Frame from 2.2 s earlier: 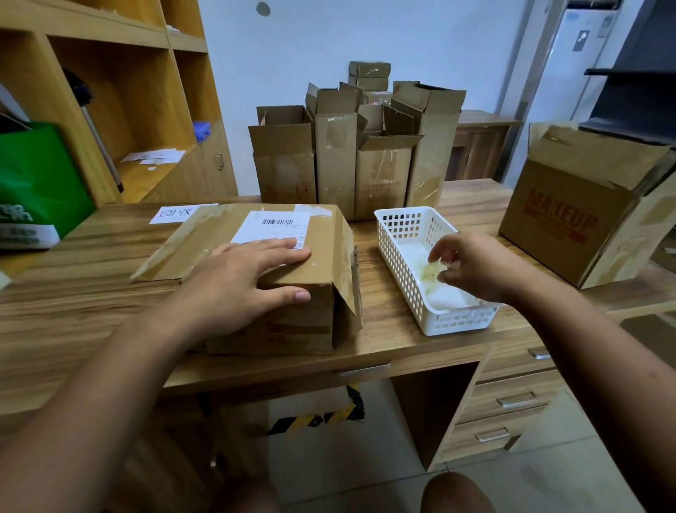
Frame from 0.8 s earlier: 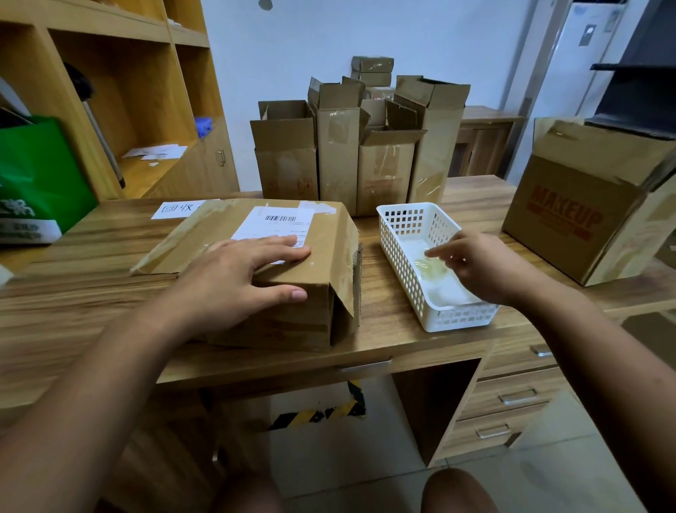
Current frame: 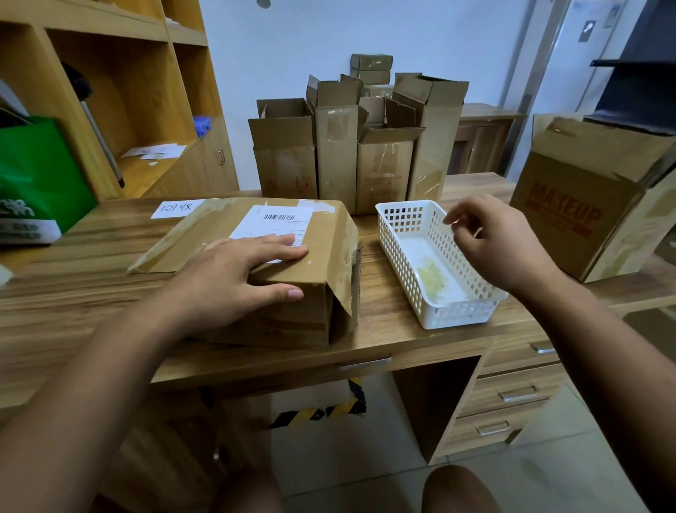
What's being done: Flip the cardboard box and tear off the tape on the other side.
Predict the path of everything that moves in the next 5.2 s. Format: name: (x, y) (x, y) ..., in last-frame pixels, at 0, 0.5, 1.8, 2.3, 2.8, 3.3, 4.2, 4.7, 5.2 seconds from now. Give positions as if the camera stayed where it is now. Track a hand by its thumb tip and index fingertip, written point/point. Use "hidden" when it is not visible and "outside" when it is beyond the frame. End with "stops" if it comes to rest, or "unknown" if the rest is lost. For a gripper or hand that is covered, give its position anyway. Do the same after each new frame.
cardboard box with white shipping label: (275, 263) (285, 261) (287, 244) (293, 247) (296, 259) (298, 257) (290, 259) (293, 255) (267, 251)
left hand: (301, 288)/(313, 245) (249, 292)/(282, 261) (239, 291)/(254, 253) (233, 247)/(242, 231) (234, 241)/(243, 230) (241, 239)/(247, 229) (241, 255)/(246, 241) (233, 292)/(242, 257) (229, 300)/(219, 266)
right hand: (458, 223)/(446, 219) (358, 275)/(340, 226) (337, 276)/(326, 245) (331, 309)/(314, 288) (299, 341)/(294, 326) (269, 326)/(260, 289) (321, 316)/(332, 266) (382, 298)/(378, 266) (316, 230)/(319, 210)

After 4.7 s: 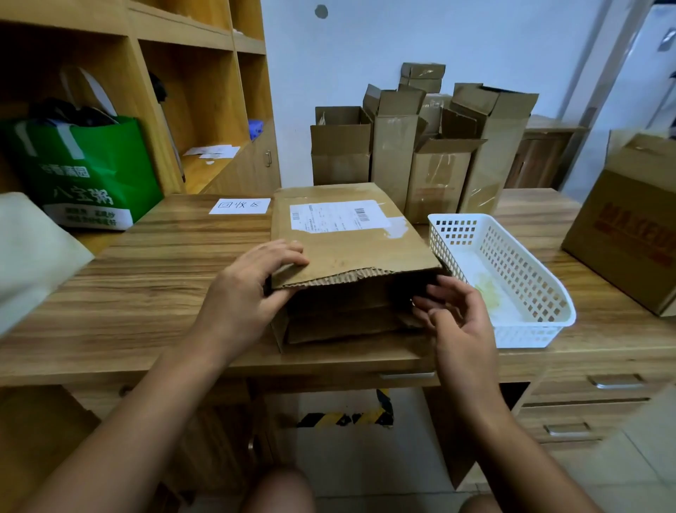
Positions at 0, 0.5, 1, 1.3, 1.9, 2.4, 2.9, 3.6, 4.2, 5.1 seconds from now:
cardboard box with white shipping label: (352, 259) (327, 252) (316, 286) (320, 295) (312, 300) (262, 270) (201, 241) (193, 251) (190, 251) (183, 245)
left hand: (292, 290)/(304, 257) (292, 297)/(283, 264) (265, 311)/(269, 291) (268, 316)/(279, 297) (263, 321)/(244, 295) (183, 298)/(176, 271) (124, 256)/(122, 230) (164, 259)/(165, 247) (191, 262)/(194, 245) (196, 258)/(204, 249)
right hand: (437, 309)/(436, 277) (376, 236)/(378, 217) (338, 303)/(340, 281) (346, 307)/(341, 301) (360, 305)/(396, 276) (323, 278)/(348, 251) (243, 243)/(265, 233) (217, 258)/(240, 245) (216, 257)/(239, 244) (233, 256)/(243, 238)

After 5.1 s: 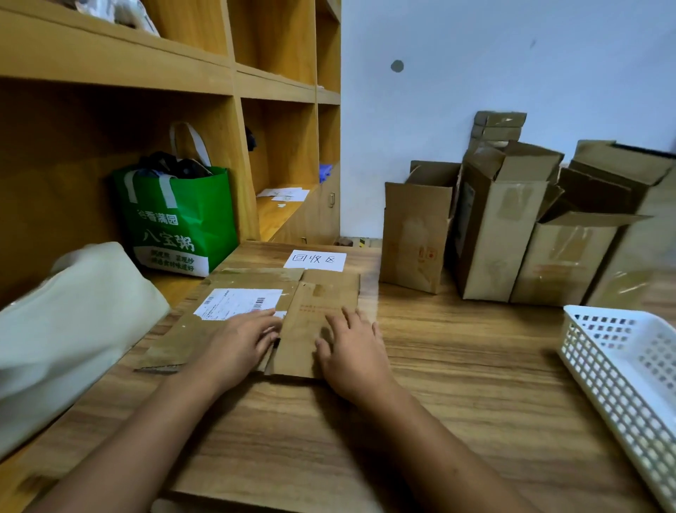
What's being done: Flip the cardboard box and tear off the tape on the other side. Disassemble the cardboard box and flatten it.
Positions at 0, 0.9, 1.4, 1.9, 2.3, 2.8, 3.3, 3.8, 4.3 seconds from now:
small cardboard box with red MAKEUP print: (417, 230) (417, 230) (417, 230) (426, 240) (451, 289) (500, 367) (533, 368) (460, 388) (437, 406)
left hand: (275, 331)/(283, 319) (436, 451)/(441, 424) (441, 474)/(448, 442) (435, 469)/(443, 451) (428, 431)/(436, 400) (446, 486)/(432, 409) outside/(558, 348) (608, 428)/(558, 323) (586, 428)/(568, 380)
right hand: (318, 335)/(328, 311) (497, 362)/(494, 316) (446, 215)/(447, 171) (462, 208)/(452, 203) (525, 247)/(509, 242) outside outside (585, 291)/(571, 288) (586, 374)/(551, 354)

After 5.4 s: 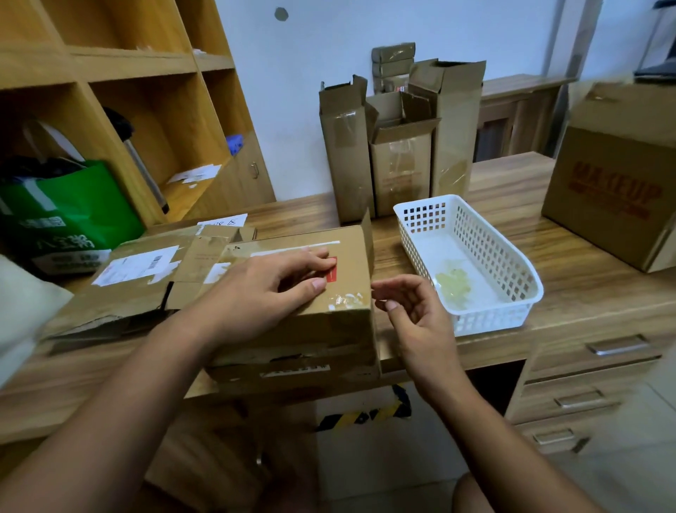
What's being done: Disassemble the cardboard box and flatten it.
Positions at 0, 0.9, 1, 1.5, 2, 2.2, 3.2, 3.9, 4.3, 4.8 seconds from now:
right hand: (391, 303)/(383, 284) (385, 295)/(382, 288) (384, 296)/(381, 292) (386, 295)/(383, 288) (388, 308)/(381, 292) (385, 302)/(381, 285) (373, 296)/(374, 282) stops

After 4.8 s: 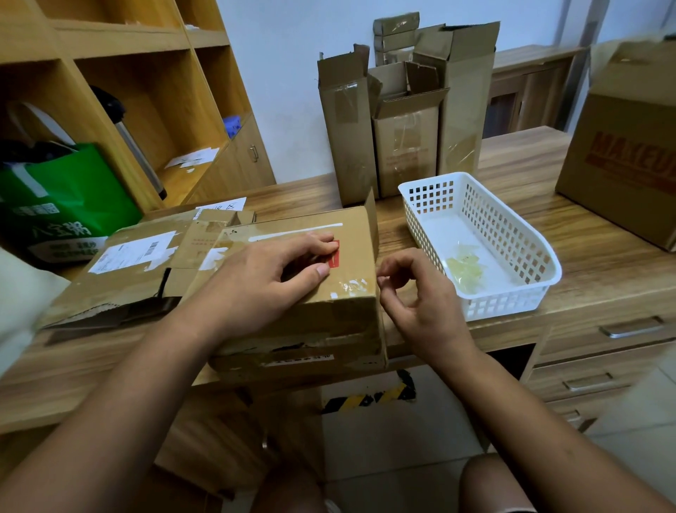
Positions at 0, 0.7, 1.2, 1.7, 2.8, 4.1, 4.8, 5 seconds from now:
small cardboard box with red MAKEUP print: (298, 294) (297, 294) (296, 293) (297, 294) (315, 286) (326, 271) stops
strip of clear packing tape: hidden hidden hidden hidden (411, 307) (391, 327) (358, 329) (358, 330)
left hand: (327, 265)/(342, 241) (326, 264)/(342, 240) (326, 262)/(340, 241) (326, 260)/(341, 241) (353, 262)/(348, 232) (353, 280)/(351, 219) stops
right hand: (380, 283)/(383, 272) (382, 291)/(378, 267) (390, 292)/(385, 283) (387, 321)/(377, 298) (408, 308)/(420, 312) (372, 321)/(375, 314) (350, 338)/(361, 338) (350, 339)/(361, 329)

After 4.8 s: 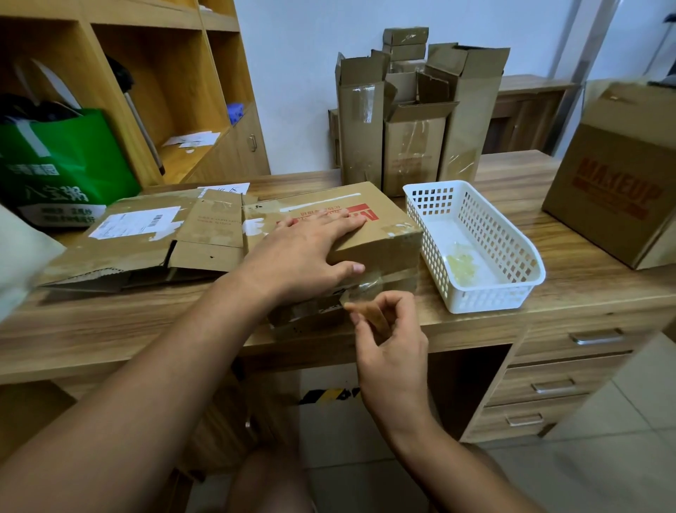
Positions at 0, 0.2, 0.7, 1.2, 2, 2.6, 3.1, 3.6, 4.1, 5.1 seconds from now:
small cardboard box with red MAKEUP print: (338, 254) (337, 253) (341, 252) (345, 250) (345, 249) (344, 243) stops
strip of clear packing tape: (365, 307) (366, 307) (402, 282) (384, 288) (367, 289) (385, 302) (392, 285) (377, 280) (356, 294) (380, 282)
left hand: (364, 262)/(365, 207) (364, 261)/(365, 206) (345, 259)/(353, 210) (348, 251)/(353, 211) (352, 246)/(355, 207) (354, 246)/(351, 212) (346, 244)/(350, 211) (359, 239)/(358, 215) (361, 237)/(359, 214) (324, 286)/(352, 219)
right hand: (356, 315)/(369, 313) (356, 316)/(370, 306) (399, 281)/(398, 271) (384, 304)/(381, 288) (360, 309)/(356, 295) (367, 306)/(386, 293) (394, 295)/(386, 271) (386, 313)/(372, 279) (360, 330)/(346, 294) (383, 286)/(379, 261)

